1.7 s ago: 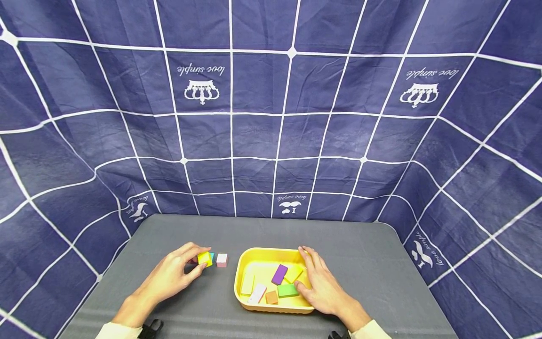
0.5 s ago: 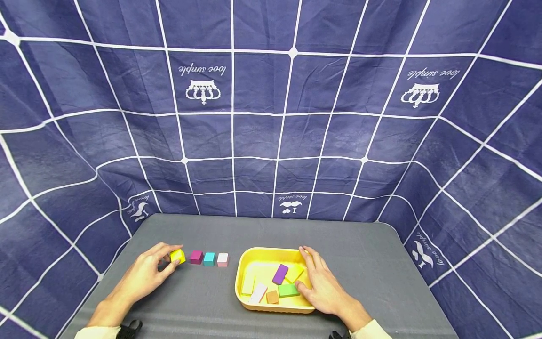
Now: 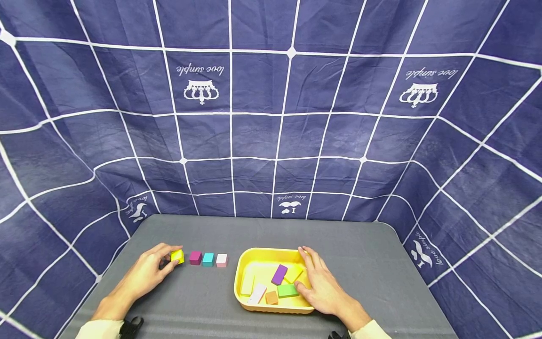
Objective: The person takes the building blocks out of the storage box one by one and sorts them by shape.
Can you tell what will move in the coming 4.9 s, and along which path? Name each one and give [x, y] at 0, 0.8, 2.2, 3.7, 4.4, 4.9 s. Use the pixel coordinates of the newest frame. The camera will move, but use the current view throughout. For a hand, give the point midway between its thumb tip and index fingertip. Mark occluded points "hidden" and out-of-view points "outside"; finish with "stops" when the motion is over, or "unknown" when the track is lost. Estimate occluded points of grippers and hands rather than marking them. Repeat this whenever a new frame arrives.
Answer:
left hand: [174, 258] [177, 259] [181, 253] [249, 266] [272, 282] [271, 301]

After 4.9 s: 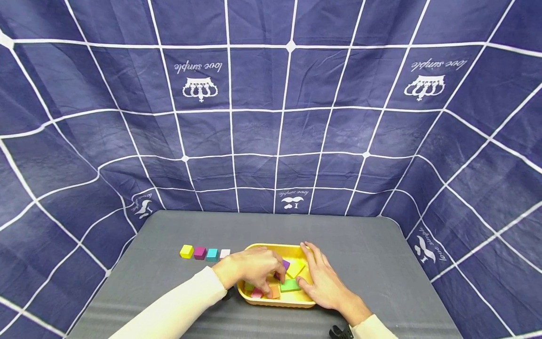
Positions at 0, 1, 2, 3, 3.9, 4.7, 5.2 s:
orange cube block: [274, 291] [274, 287] [267, 280] [251, 271] [227, 264] [202, 256] [189, 253]
left hand: [273, 296] [272, 294] [265, 286] [249, 276] [225, 268] [198, 259] [184, 256]

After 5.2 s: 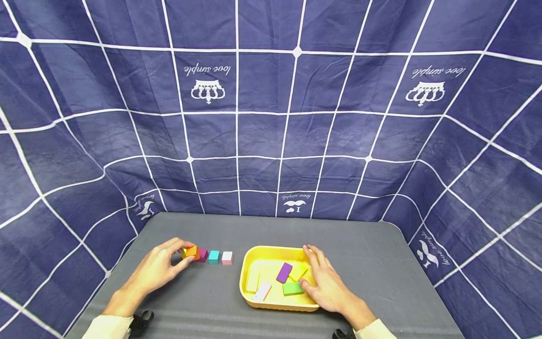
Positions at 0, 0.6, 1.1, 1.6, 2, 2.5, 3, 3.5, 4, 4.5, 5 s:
orange cube block: [192, 252] [179, 247] [174, 248] stops
left hand: [187, 257] [173, 251] [167, 251] [170, 252] [169, 252] [176, 246] [195, 244] [224, 245] [254, 253] [280, 265] [296, 279]

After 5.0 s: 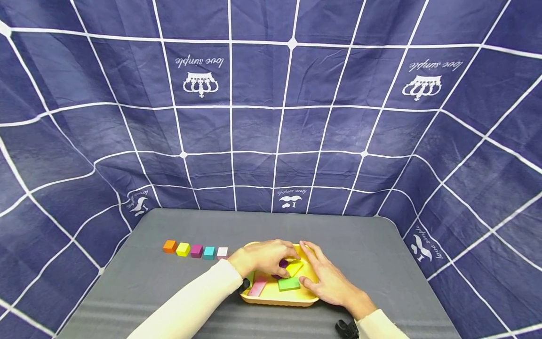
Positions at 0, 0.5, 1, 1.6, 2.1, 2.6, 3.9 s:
yellow rectangular block: [294, 268] [294, 272] [294, 273] [293, 272] [286, 269] [277, 267] [249, 271]
left hand: [291, 274] [288, 279] [290, 280] [291, 277] [285, 271] [276, 271] [246, 276]

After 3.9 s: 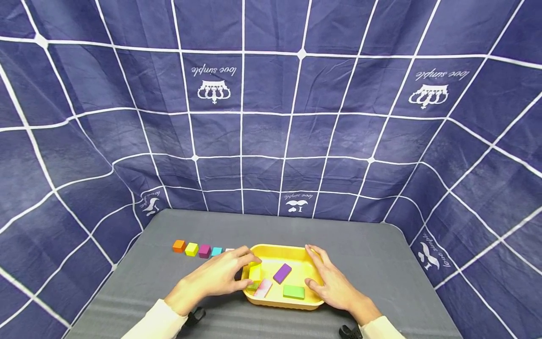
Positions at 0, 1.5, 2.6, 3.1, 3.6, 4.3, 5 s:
yellow rectangular block: [255, 272] [225, 278] [222, 280] stops
left hand: [252, 277] [221, 284] [220, 286] [219, 281] [225, 272] [240, 266] [258, 276]

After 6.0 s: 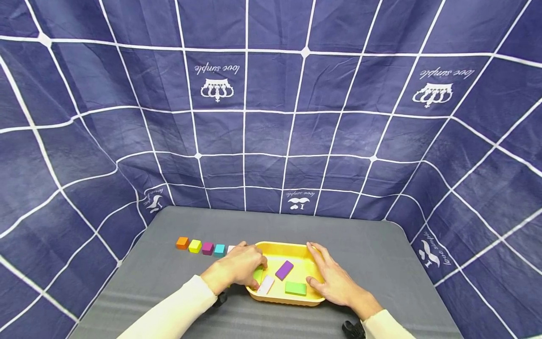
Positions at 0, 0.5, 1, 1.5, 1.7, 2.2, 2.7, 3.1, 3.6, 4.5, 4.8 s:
pale lime rectangular block: [258, 275] [258, 275] [263, 269] [260, 265] [259, 264] [252, 261] [241, 260] [233, 261] [225, 263] [214, 271] [213, 272]
left hand: [258, 285] [259, 283] [264, 275] [261, 271] [259, 269] [252, 266] [241, 263] [232, 262] [224, 267] [214, 275] [212, 277]

